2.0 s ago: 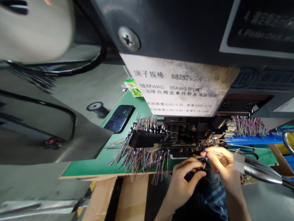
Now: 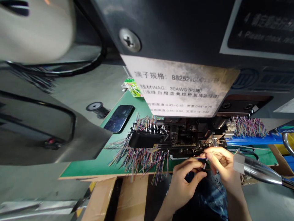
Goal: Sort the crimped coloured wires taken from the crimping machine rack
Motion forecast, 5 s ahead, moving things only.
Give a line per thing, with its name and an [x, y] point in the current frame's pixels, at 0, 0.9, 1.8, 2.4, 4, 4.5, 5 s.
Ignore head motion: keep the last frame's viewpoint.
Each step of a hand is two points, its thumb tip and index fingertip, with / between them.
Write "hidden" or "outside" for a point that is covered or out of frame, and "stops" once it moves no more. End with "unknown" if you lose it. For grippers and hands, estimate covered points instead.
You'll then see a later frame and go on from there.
coloured wire bundle with black sleeve: [205, 164] [209, 180] [205, 177] [211, 179] hidden hidden hidden
coloured wire bundle with black sleeve: hidden hidden hidden hidden [161, 154] [157, 163] [186, 190]
left hand: [204, 171]/[206, 171] [219, 192]/[209, 189] [212, 181]/[200, 185] [208, 172]/[210, 172] [162, 151]/[161, 153] [158, 162]/[156, 166] [185, 199]/[178, 195]
right hand: [206, 153]/[204, 152] [209, 182]/[208, 177] [208, 185]/[208, 186] [215, 189]/[211, 180] unknown

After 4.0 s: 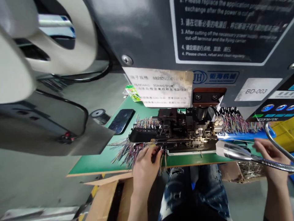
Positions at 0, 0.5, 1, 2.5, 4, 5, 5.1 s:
coloured wire bundle with black sleeve: [159, 152] [154, 159] [179, 179] [200, 169] [195, 168] [198, 167] [200, 166]
left hand: [160, 149]/[159, 151] [155, 158]/[153, 161] [178, 186]/[172, 184] [199, 167]/[199, 169] [194, 160]/[192, 166] [196, 164]/[195, 171] [197, 164]/[198, 171]

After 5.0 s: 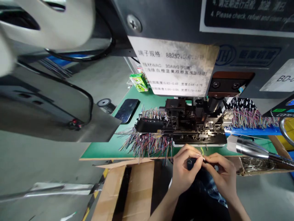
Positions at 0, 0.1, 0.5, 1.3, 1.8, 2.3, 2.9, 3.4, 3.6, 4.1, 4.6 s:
coloured wire bundle with black sleeve: [204, 159] [206, 158] [207, 157] [205, 156] [204, 150] [202, 148] [202, 146] [203, 152] stops
left hand: [201, 156]/[201, 162] [203, 156]/[204, 162] [204, 158]/[205, 157] [210, 163]/[210, 167] [209, 154]/[209, 156] [208, 151]/[209, 152] [206, 151]/[208, 153] [206, 160]/[208, 162] [206, 157]/[207, 159] stops
right hand: [202, 161]/[202, 163] [203, 161]/[205, 161] [206, 160]/[206, 159] [206, 149]/[206, 151] [206, 145]/[203, 146] [203, 143]/[201, 142] [201, 141]/[200, 140] [203, 146]/[203, 149] [204, 143]/[203, 141] [202, 141]/[201, 141] [202, 143]/[201, 142]

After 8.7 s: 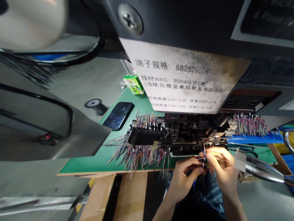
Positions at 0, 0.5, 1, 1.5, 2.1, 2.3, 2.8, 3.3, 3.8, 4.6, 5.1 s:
left hand: [207, 167]/[208, 170] [207, 167]/[208, 171] [207, 166]/[208, 171] [206, 165]/[208, 168] [206, 177]/[206, 178] [207, 170]/[206, 171] [205, 168]/[206, 169] [205, 171]/[205, 171] [206, 171]/[207, 175] [205, 168]/[207, 172] [206, 169]/[207, 173]

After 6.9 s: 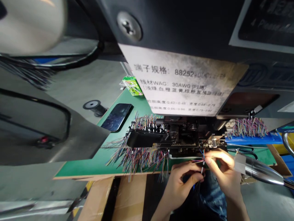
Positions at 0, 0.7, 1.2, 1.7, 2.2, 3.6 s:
left hand: [203, 172]/[206, 177] [204, 169]/[207, 172] [204, 169]/[207, 171] [204, 169]/[207, 171] [206, 169]/[208, 171] [202, 178]/[205, 183]
right hand: [205, 158]/[202, 158] [205, 154]/[204, 152] [205, 155]/[203, 153] [205, 155]/[203, 153] [206, 155]/[203, 153] [205, 163]/[204, 168]

